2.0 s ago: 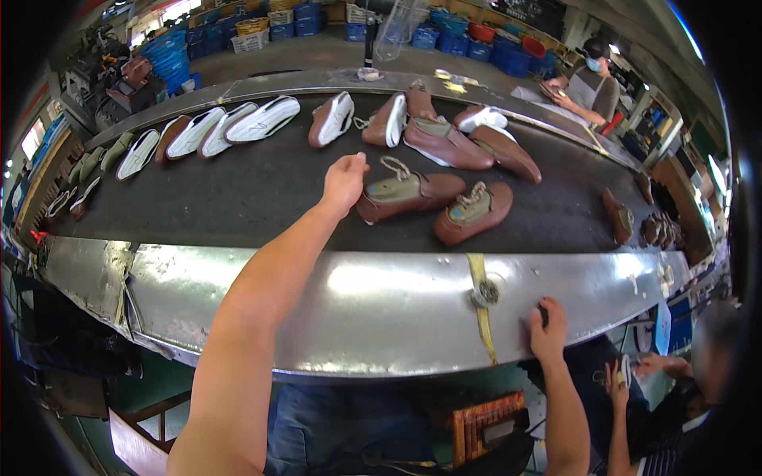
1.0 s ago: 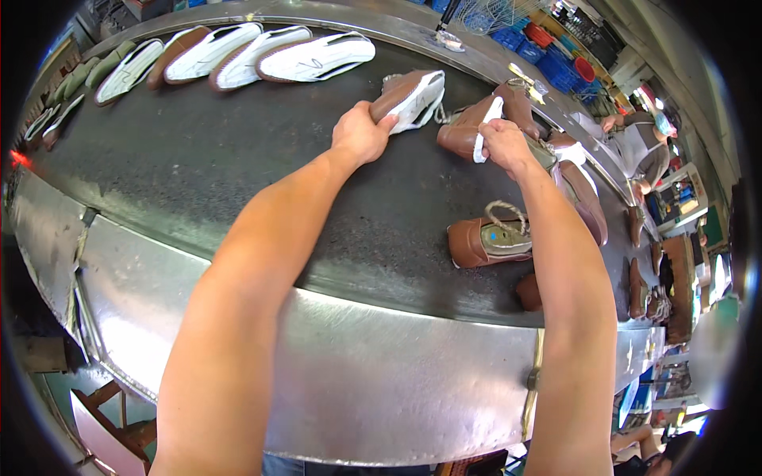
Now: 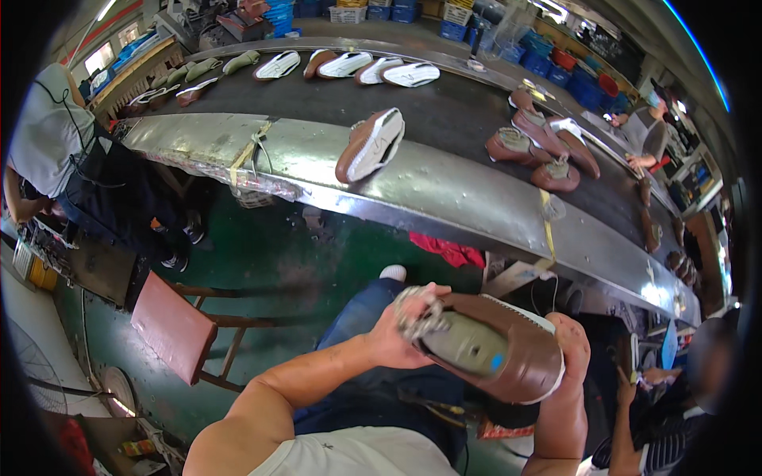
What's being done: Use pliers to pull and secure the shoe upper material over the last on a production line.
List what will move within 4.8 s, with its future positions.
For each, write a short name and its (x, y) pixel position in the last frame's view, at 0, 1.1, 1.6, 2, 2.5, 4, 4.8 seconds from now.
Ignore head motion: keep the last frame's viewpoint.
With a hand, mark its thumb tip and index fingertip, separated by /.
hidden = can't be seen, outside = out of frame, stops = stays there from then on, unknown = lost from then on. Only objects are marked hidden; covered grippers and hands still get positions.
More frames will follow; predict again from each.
brown loafer on a last with white underside: (486, 345) (411, 352) (379, 350) (376, 345) (370, 338) (372, 341) (412, 355)
metal lasting pliers with yellowish handles: (438, 412) (451, 409) (417, 364) (415, 342) (401, 325) (395, 311) (440, 371)
left hand: (442, 356)/(427, 281) (431, 338)/(431, 290) (384, 327)/(386, 290) (378, 313)/(381, 288) (369, 308)/(376, 284) (372, 307)/(374, 285) (392, 364)/(409, 346)
right hand: (554, 330)/(548, 353) (453, 433)/(455, 419) (415, 386)/(405, 379) (415, 362)/(408, 363) (402, 342)/(407, 332) (399, 331)/(406, 332) (421, 384)/(426, 375)

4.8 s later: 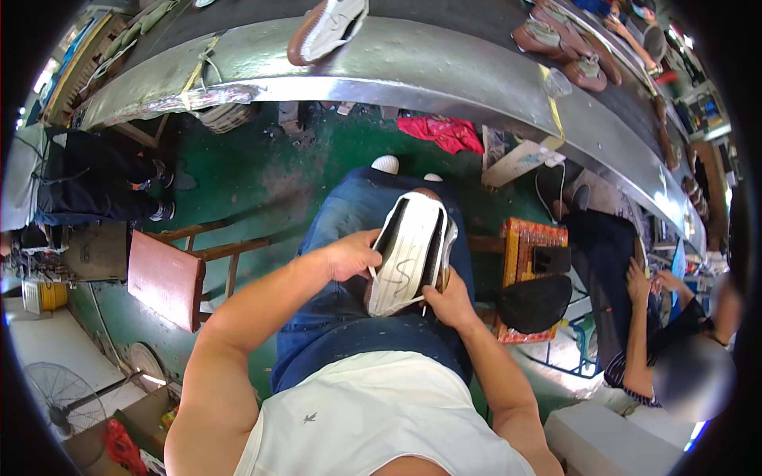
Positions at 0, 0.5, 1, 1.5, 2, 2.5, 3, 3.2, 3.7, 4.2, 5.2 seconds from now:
brown loafer on a last with white underside: (408, 252) (430, 260) (419, 250) (426, 249) (430, 253) (426, 256) (442, 223) (415, 263) (430, 258) (419, 256) (426, 259)
metal lasting pliers with yellowish handles: (444, 268) (450, 291) (422, 291) (449, 260) (453, 249) (435, 278) (482, 283) (475, 287) (451, 278) (433, 283) (452, 241)
left hand: (387, 265)/(405, 242) (405, 293)/(404, 246) (388, 240)/(393, 237) (410, 261)/(416, 234) (422, 277)/(433, 242) (402, 282)/(390, 244) (443, 249)/(442, 184) (448, 235)/(433, 208) (408, 267)/(413, 259) (414, 247)/(417, 230) (420, 257)/(438, 237)
right hand: (424, 285)/(428, 274) (463, 307)/(464, 278) (429, 314)/(433, 292) (454, 281)/(459, 268) (456, 261)/(462, 257) (442, 292)/(448, 287) (479, 297)/(468, 298) (466, 310)/(467, 302) (458, 303)/(460, 287) (430, 302)/(434, 293) (460, 255)/(457, 271)

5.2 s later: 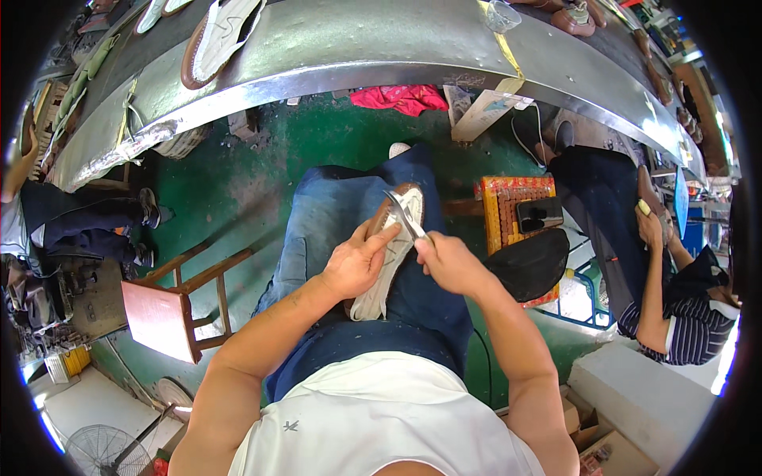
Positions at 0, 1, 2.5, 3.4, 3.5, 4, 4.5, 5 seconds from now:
brown loafer on a last with white underside: (387, 250) (379, 252) (359, 241) (356, 241) (355, 241) (335, 194) (399, 72) outside
metal lasting pliers with yellowish handles: (411, 225) (395, 295) (406, 299) (387, 302) stops
left hand: (381, 249)/(395, 223) (387, 249)/(381, 215) (321, 223)/(364, 217) (329, 203)/(370, 207) (327, 204)/(369, 206) (297, 194)/(357, 169) (264, 85)/(217, 57) (220, 53)/(209, 52)
right hand: (422, 239)/(426, 255) (410, 315)/(417, 295) (411, 299)/(410, 272) (367, 284)/(389, 234) (369, 288)/(389, 236) (371, 285)/(385, 224) (436, 118)/(417, 106) (417, 25)/(439, 9)

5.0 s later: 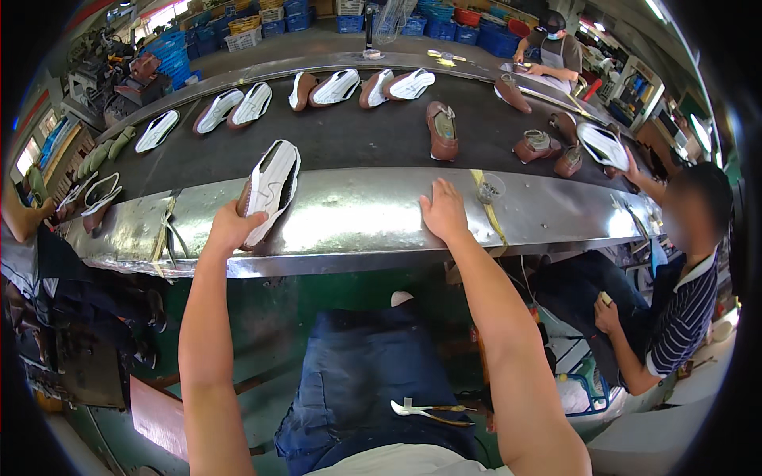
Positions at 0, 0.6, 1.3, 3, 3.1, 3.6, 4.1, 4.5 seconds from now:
brown loafer on a last with white underside: (269, 193) (345, 348) (390, 392) (361, 403) (359, 403) (355, 404) stops
metal lasting pliers with yellowish handles: (429, 412) (429, 417) (461, 409) (396, 389) (396, 386) (387, 388) (385, 381) (381, 375)
left hand: (263, 214)/(250, 206) (327, 388)/(328, 361) (426, 361)/(401, 340) (364, 393)/(349, 345) (362, 392)/(347, 345) (354, 387)/(345, 346) (337, 376)/(332, 351) (339, 371)/(335, 350)
right hand: (420, 200)/(436, 182) (432, 438)/(443, 417) (466, 428)/(459, 419) (394, 414)/(389, 407) (398, 411)/(396, 399) (388, 411)/(382, 408) (383, 402)/(385, 396) (378, 389)/(381, 377)

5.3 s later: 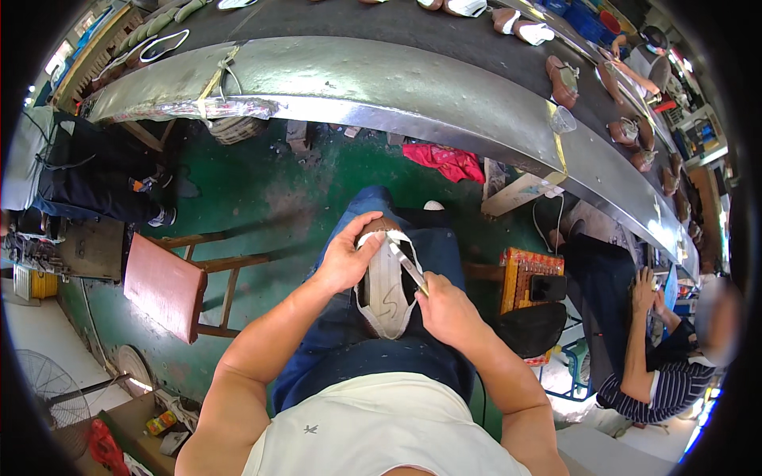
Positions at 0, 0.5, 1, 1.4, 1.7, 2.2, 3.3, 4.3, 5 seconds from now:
brown loafer on a last with white underside: (386, 280) (385, 276) (385, 277) (383, 275) (395, 271) (409, 329) (404, 337) (417, 300) (409, 335)
metal lasting pliers with yellowish handles: (412, 270) (435, 253) (401, 248) (414, 253) (468, 241) (465, 365) (455, 355) (453, 256) (463, 412)
left hand: (382, 239)/(378, 217) (381, 253)/(381, 216) (378, 256)/(376, 212) (381, 252)/(375, 213) (392, 282)/(398, 233) (395, 366)/(416, 342) (401, 383)/(412, 362) (420, 336)/(419, 277) (407, 378)/(417, 379)
right hand: (420, 296)/(426, 285) (426, 287)/(422, 279) (409, 270)/(411, 261) (414, 271)/(416, 275) (445, 272)/(446, 263) (417, 356)/(445, 334) (412, 368)/(431, 333) (428, 276)/(431, 264) (423, 377)/(440, 378)

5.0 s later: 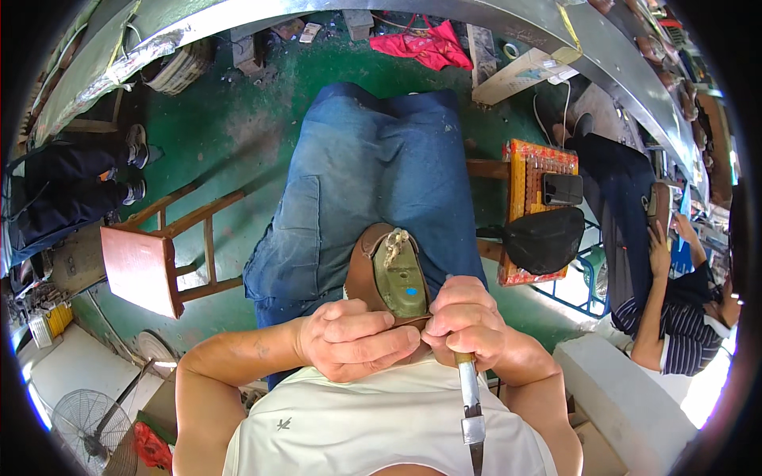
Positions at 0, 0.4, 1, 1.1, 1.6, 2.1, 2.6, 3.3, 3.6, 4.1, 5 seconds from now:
brown loafer on a last with white underside: (391, 281) (405, 236) (408, 202) (410, 201) (417, 206) (408, 188) (419, 191) (419, 194) (419, 195) (413, 197) (431, 164)
metal lasting pliers with yellowish handles: (469, 387) (487, 170) (475, 196) (480, 213) (443, 228) (418, 229) (446, 205) (452, 185) (448, 191) (420, 230) (495, 221)
left hand: (396, 337)/(407, 341) (386, 270)/(378, 199) (378, 206)/(402, 192) (380, 220)/(406, 190) (390, 216)/(405, 184) (368, 174)/(381, 173) (400, 200)/(406, 168) (412, 218)/(426, 176) (395, 221)/(388, 181) (388, 229)/(380, 183) (439, 180)/(407, 78)
right hand: (415, 339)/(437, 341) (457, 208)/(451, 189) (454, 217)/(457, 209) (465, 233)/(464, 221) (461, 256)/(468, 235) (430, 259)/(432, 233) (453, 230)/(460, 216) (455, 197)/(464, 196) (454, 215)/(460, 216) (425, 250)/(435, 239) (488, 243)/(478, 237)

